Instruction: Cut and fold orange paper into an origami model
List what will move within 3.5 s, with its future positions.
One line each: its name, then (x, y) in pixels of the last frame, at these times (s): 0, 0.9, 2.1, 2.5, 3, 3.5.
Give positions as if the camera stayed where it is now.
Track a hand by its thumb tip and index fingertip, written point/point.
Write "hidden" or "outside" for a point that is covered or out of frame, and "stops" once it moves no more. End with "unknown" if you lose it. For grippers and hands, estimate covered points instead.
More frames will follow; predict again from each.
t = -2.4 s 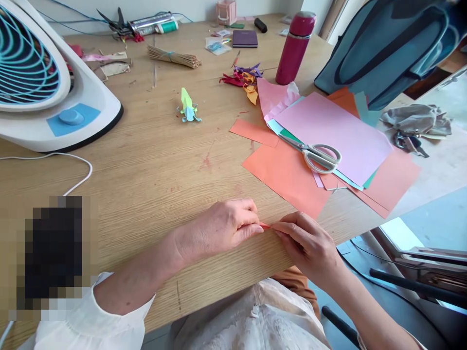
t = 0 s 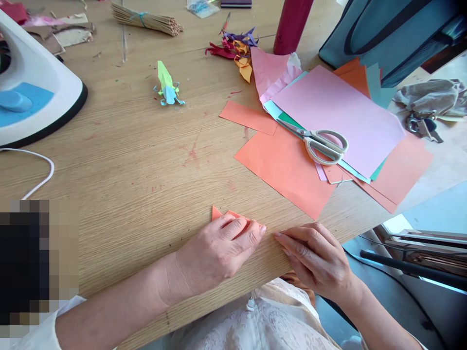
left hand: (241, 233)/(264, 228) (244, 236)/(265, 229) (229, 243)/(246, 234) (229, 247)/(244, 241) (224, 256)/(243, 243) (227, 264)/(243, 242)
right hand: (291, 249)/(276, 237) (290, 247)/(276, 238) (279, 245)/(266, 231) (279, 245)/(267, 231) (273, 257)/(258, 238) (274, 262)/(257, 240)

